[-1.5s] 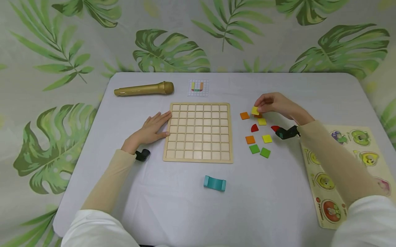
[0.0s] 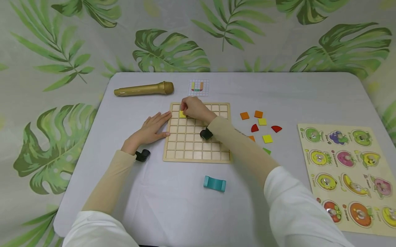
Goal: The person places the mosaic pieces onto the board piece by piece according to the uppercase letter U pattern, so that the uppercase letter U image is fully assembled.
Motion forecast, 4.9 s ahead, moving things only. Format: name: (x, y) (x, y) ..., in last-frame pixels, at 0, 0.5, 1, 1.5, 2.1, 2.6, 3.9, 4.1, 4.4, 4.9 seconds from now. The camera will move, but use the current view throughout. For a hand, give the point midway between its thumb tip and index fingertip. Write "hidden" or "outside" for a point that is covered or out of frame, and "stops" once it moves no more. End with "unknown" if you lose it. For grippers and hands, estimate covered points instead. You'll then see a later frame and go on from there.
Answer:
yellow square tile: (262, 121) (262, 121) (262, 121) (262, 121) (262, 121) (262, 121) (227, 118) (212, 118) (197, 118) (182, 121)
right hand: (186, 112) (192, 110) (230, 106) (268, 111) (268, 117) (265, 121) (229, 115) (214, 115) (200, 115) (186, 119)

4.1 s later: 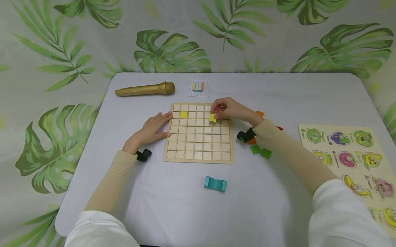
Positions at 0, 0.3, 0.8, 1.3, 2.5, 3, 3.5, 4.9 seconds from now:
yellow square tile: (213, 118) (198, 118) (183, 121) stops
yellow square tile: (269, 139) (269, 139) (269, 139) (269, 139) (269, 139) (269, 139) (269, 139) (249, 130)
right hand: (215, 115) (201, 116) (187, 119) (186, 120) (250, 118) (268, 123) (270, 132) (251, 128)

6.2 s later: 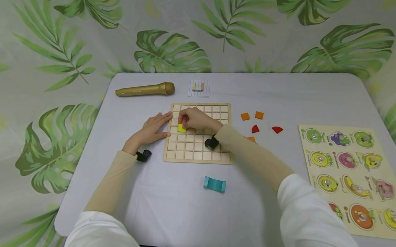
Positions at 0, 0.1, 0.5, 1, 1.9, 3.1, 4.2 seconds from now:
red quarter-circle tile: (256, 129) (256, 129) (256, 129) (256, 129) (256, 129) (255, 128) (210, 125)
right hand: (185, 126) (185, 126) (185, 127) (197, 122) (259, 120) (256, 129) (212, 124)

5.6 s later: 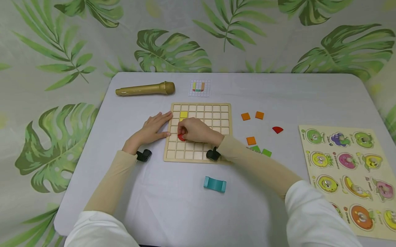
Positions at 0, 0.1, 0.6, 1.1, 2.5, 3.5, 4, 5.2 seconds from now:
green square tile: (267, 152) (267, 152) (267, 152) (267, 152) (266, 154) (257, 146) (227, 138) (190, 137)
right hand: (184, 136) (185, 135) (191, 131) (229, 125) (266, 151) (259, 143) (230, 135) (194, 134)

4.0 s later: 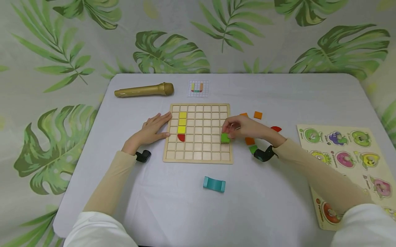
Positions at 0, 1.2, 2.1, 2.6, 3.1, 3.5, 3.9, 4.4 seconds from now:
green square tile: (225, 138) (189, 138) stops
green square tile: (253, 149) (253, 149) (253, 149) (253, 149) (254, 149) (254, 149) (245, 143) (222, 138)
right hand: (228, 135) (193, 134) (246, 133) (258, 143) (257, 148) (256, 147) (248, 141) (224, 135)

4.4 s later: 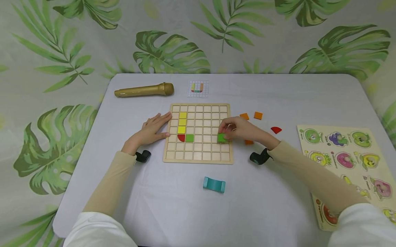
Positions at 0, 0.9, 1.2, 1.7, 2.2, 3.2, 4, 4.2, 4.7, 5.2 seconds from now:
green square tile: (222, 138) (197, 138) stops
red quarter-circle tile: (276, 130) (276, 130) (276, 130) (276, 130) (276, 130) (275, 129) (264, 128) (251, 127) (217, 133) (206, 138)
right hand: (224, 135) (201, 136) (200, 136) (223, 128) (264, 122) (276, 127) (266, 124) (254, 124) (220, 131) (210, 136)

